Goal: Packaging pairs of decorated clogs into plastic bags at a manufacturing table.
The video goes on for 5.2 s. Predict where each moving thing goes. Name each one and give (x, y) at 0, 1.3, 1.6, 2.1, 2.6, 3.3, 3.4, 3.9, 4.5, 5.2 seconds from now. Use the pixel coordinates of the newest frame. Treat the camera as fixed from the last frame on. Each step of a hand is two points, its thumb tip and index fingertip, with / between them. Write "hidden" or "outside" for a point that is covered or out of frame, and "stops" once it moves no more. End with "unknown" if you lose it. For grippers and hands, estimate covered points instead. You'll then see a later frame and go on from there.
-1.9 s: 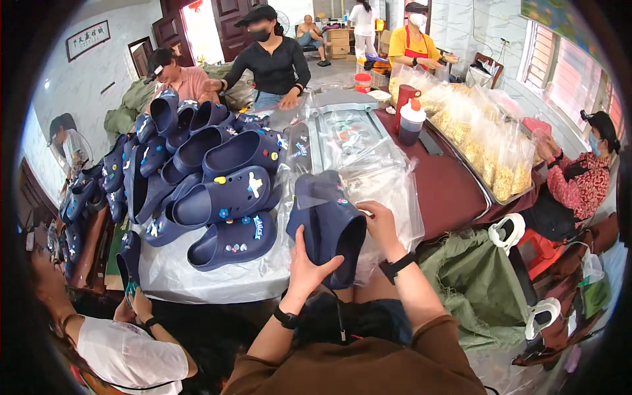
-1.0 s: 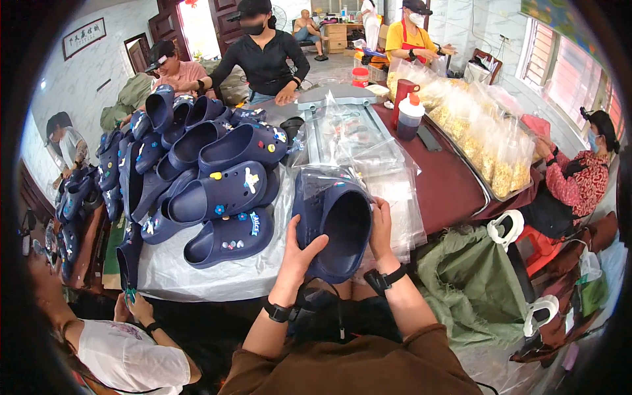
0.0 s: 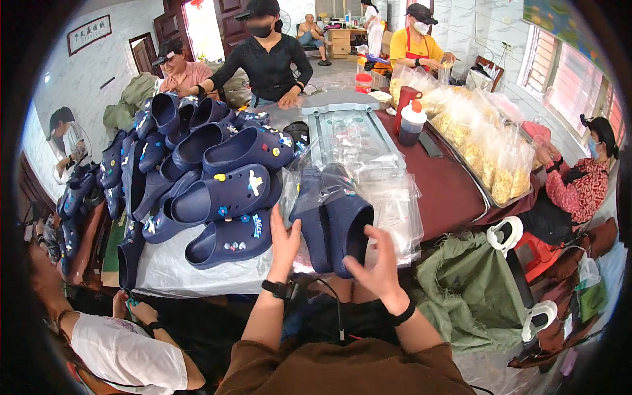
pair of navy clogs: (331, 217) (330, 218) (330, 220) (343, 222) (358, 227) (328, 216) (327, 214) (321, 217) (349, 217) (341, 214)
clear plastic bag: (329, 188) (330, 194) (330, 193) (345, 197) (359, 209) (331, 204) (329, 202) (321, 204) (350, 207) (339, 209)
left hand: (300, 221)/(279, 205) (339, 267)/(302, 227) (348, 285)/(312, 232) (356, 282)/(315, 231) (367, 293)/(327, 243) (326, 265)/(285, 233) (321, 264)/(283, 232) (320, 263)/(286, 237) (348, 268)/(324, 235) (304, 258)/(296, 248)
right hand: (348, 261)/(373, 225) (350, 245)/(354, 221) (379, 212)/(378, 194) (386, 236)/(387, 235) (396, 252)/(399, 249) (370, 267)/(375, 259) (372, 265)/(382, 243) (365, 259)/(362, 245) (366, 295)/(384, 242) (356, 278)/(380, 229)

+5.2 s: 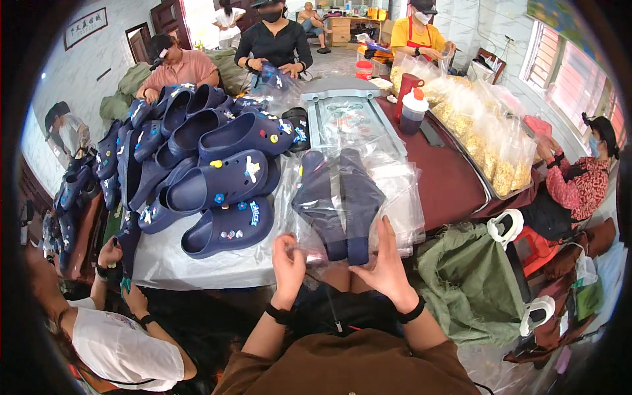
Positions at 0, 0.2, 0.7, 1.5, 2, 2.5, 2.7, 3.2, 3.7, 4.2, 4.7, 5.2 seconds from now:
pair of navy clogs: (339, 202) (339, 203) (334, 204) (324, 210) (325, 208) (328, 210) (330, 208) (340, 199) (337, 202) (345, 202) (341, 203) (340, 198)
clear plastic bag: (337, 197) (339, 198) (334, 198) (324, 206) (325, 204) (328, 207) (330, 205) (340, 198) (337, 203) (345, 198) (341, 203) (340, 198)
left hand: (301, 247)/(292, 237) (309, 246)/(298, 232) (315, 250)/(314, 241) (329, 278)/(305, 244) (339, 276)/(315, 235) (341, 276)/(315, 243) (333, 268)/(308, 237) (351, 253)/(321, 218) (315, 257)/(306, 250) (326, 242)/(321, 241) (311, 254)/(299, 247) (315, 265)/(311, 249)
right hand: (354, 268)/(379, 218) (358, 268)/(391, 216) (362, 270)/(375, 223) (345, 278)/(350, 269) (358, 244)/(368, 240) (365, 257)/(364, 258) (351, 270)/(353, 271) (362, 259)/(368, 247) (371, 264)/(380, 245) (356, 265)/(374, 246) (359, 257)/(379, 249) (358, 255)/(379, 248)

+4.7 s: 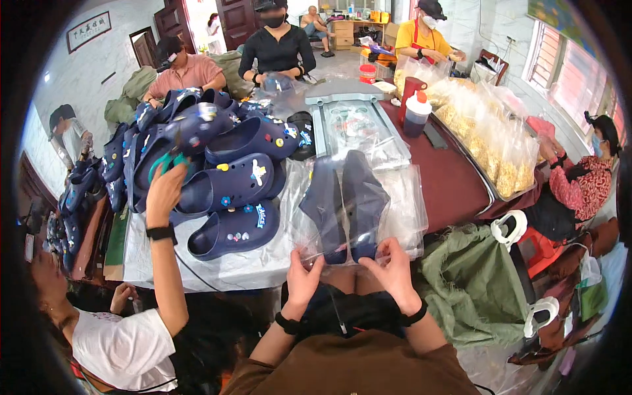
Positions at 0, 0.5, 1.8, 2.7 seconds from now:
left hand: (315, 256)/(304, 250) (320, 267)/(316, 252) (329, 263)/(308, 239) (341, 273)/(340, 244)
right hand: (363, 260)/(382, 252) (362, 257)/(382, 250) (410, 255)/(417, 248) (337, 266)/(385, 220)

